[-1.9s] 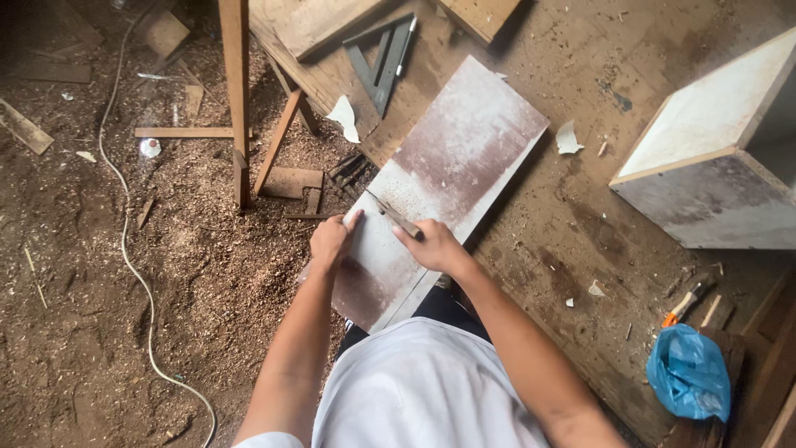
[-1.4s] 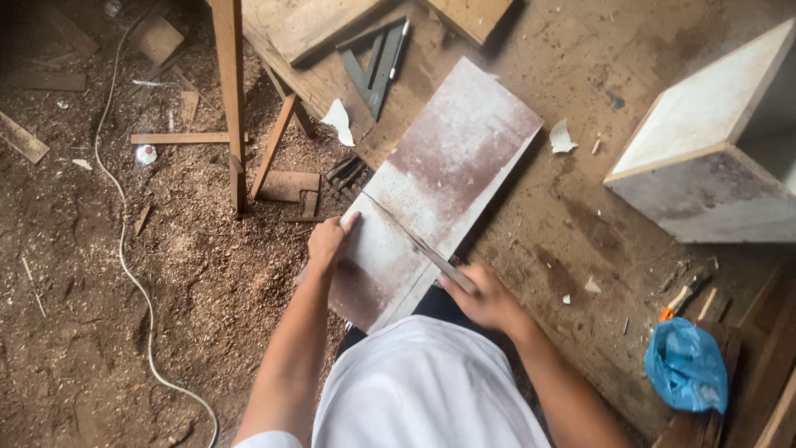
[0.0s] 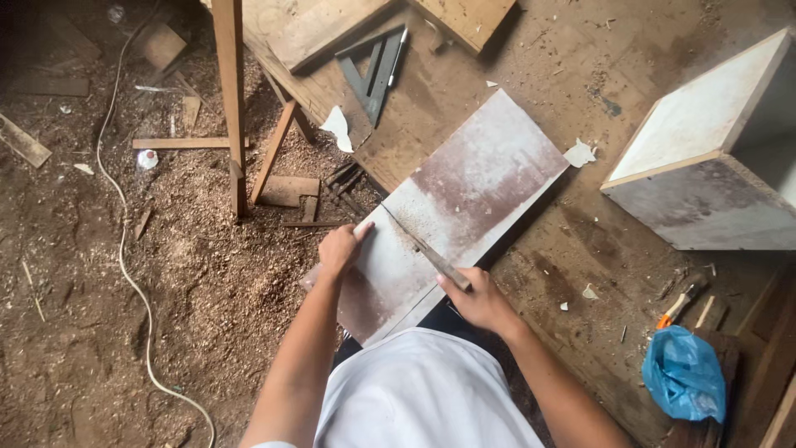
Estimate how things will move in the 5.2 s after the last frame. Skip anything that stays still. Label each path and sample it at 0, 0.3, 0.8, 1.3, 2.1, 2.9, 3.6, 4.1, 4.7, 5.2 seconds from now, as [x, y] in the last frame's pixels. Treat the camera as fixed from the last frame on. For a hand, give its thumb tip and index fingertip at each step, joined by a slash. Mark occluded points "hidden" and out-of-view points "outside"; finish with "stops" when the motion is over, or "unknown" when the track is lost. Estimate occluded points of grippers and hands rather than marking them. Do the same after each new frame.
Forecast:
hand saw with wooden handle: [430, 254] [432, 264] [425, 256] [454, 276] [434, 263] [418, 247] [454, 276] [419, 249] [409, 232] [450, 274]
white and reddish-brown board: [434, 218] [435, 215] [430, 208] [428, 208] [425, 203] stops
right hand: [439, 281]/[450, 294] [441, 299]/[462, 313] [432, 282]/[455, 303] [474, 311]/[493, 332] [443, 289]/[464, 309] [424, 269]/[441, 288] [477, 313]/[495, 338] [426, 274]/[447, 291] [418, 252]/[438, 261] [472, 313]/[492, 335]

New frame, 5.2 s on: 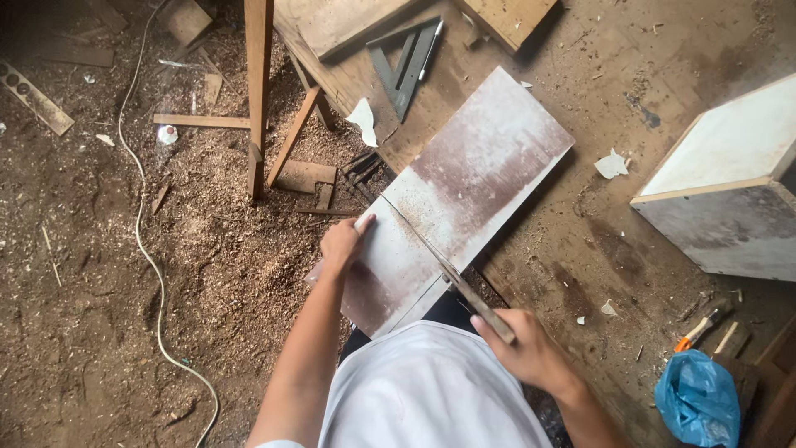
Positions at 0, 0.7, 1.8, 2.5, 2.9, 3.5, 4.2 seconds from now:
hand saw with wooden handle: [458, 280] [427, 250] [425, 235] [447, 264] [407, 219] [459, 275] [422, 237]
right hand: [477, 322]/[497, 346] [437, 279]/[454, 299] [438, 265]/[449, 270] [460, 297]/[475, 315] [408, 238]/[419, 246] [476, 318]/[496, 338] [432, 260]/[447, 259]

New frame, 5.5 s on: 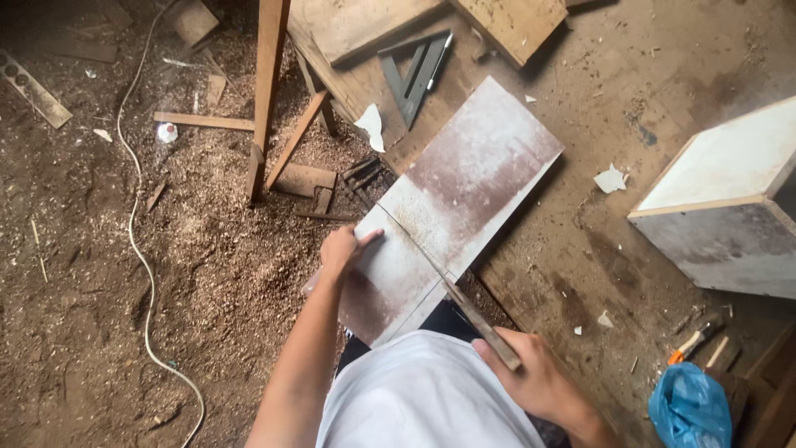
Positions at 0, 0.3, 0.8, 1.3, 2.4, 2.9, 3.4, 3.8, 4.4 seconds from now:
hand saw with wooden handle: [456, 295] [427, 270] [414, 236] [474, 293] [414, 240] [468, 302] [431, 262] [438, 264] [462, 290]
right hand: [476, 341]/[495, 362] [437, 313]/[457, 326] [421, 260]/[436, 271] [507, 341]/[509, 348] [425, 262]/[432, 262] [493, 350]/[501, 346] [447, 299]/[456, 303] [451, 297]/[467, 308] [485, 335]/[496, 330]

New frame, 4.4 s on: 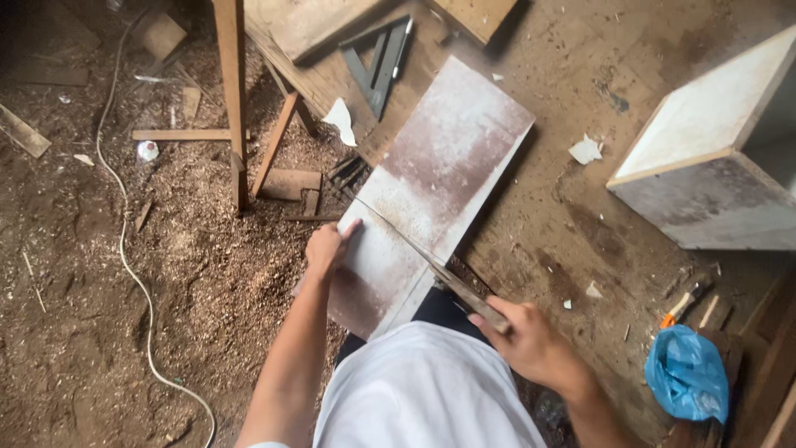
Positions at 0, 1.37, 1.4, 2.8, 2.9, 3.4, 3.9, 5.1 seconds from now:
hand saw with wooden handle: [445, 275] [459, 280] [460, 281] [454, 285] [453, 284] [447, 270] [406, 238] [436, 273]
right hand: [470, 316]/[482, 311] [487, 330]/[496, 335] [495, 337]/[504, 340] [482, 329]/[485, 334] [480, 328]/[483, 332] [466, 303]/[474, 307] [415, 263]/[427, 273] [474, 319]/[481, 328]

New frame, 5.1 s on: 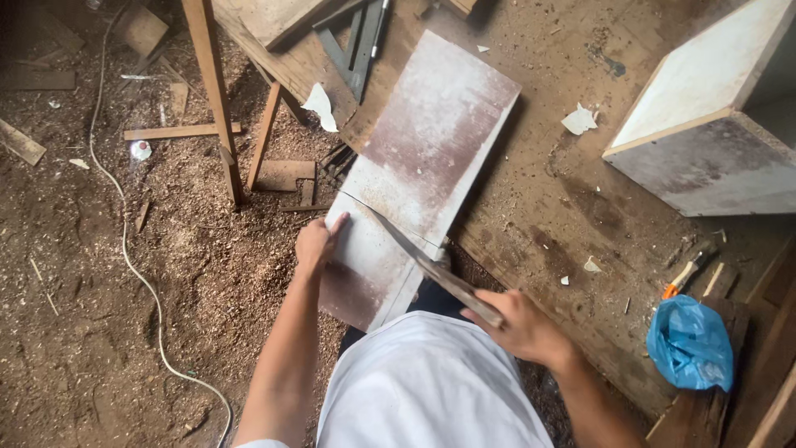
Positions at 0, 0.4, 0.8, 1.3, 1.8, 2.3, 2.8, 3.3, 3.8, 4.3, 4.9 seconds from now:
hand saw with wooden handle: [429, 265] [397, 233] [441, 268] [438, 261] [390, 230] [445, 264] [402, 237] [406, 239] [447, 272] [403, 242] [408, 239]
right hand: [468, 309]/[477, 318] [411, 256]/[421, 254] [470, 311]/[484, 320] [459, 299]/[477, 311] [397, 247]/[416, 258] [475, 307]/[491, 323] [416, 264]/[436, 273] [419, 269]/[437, 282] [479, 318]/[495, 334] [417, 268]/[438, 279] [419, 261]/[445, 272]

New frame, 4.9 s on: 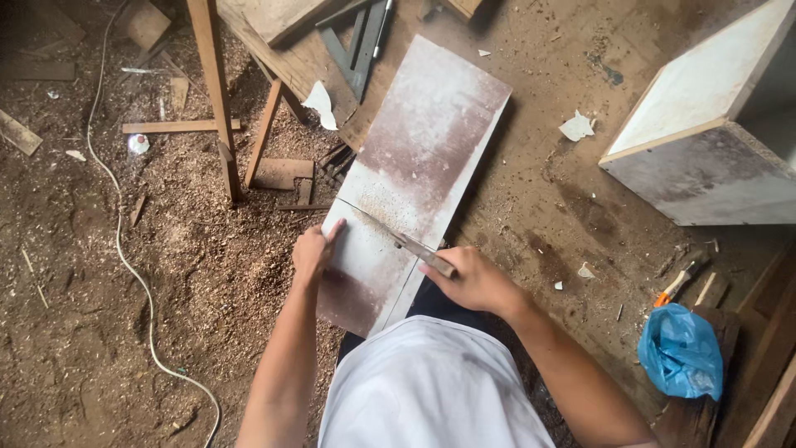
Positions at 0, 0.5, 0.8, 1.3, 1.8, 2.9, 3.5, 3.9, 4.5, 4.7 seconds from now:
hand saw with wooden handle: [408, 244] [429, 256] [396, 233] [417, 252] [458, 272] [409, 237] [413, 240] [429, 262] [444, 276] [440, 279]
white and reddish-brown board: [400, 187] [400, 180] [396, 185] [399, 185] [403, 186] [409, 186] [407, 186] [418, 201] stops
left hand: [341, 223]/[329, 242] [344, 223]/[329, 237] [342, 222]/[332, 240] [345, 223]/[331, 242] [347, 223]/[333, 244] [311, 287]/[300, 300] [349, 289]/[347, 296] [341, 284]/[337, 287] [357, 291]/[349, 289] [368, 290]/[357, 291]
right hand: [419, 266]/[444, 278] [454, 292]/[479, 302] [411, 255]/[432, 263] [437, 279]/[458, 293] [495, 313]/[516, 324] [427, 265]/[448, 273] [435, 271]/[446, 275] [454, 292]/[461, 296] [480, 312]/[484, 317] [476, 317]/[479, 319]

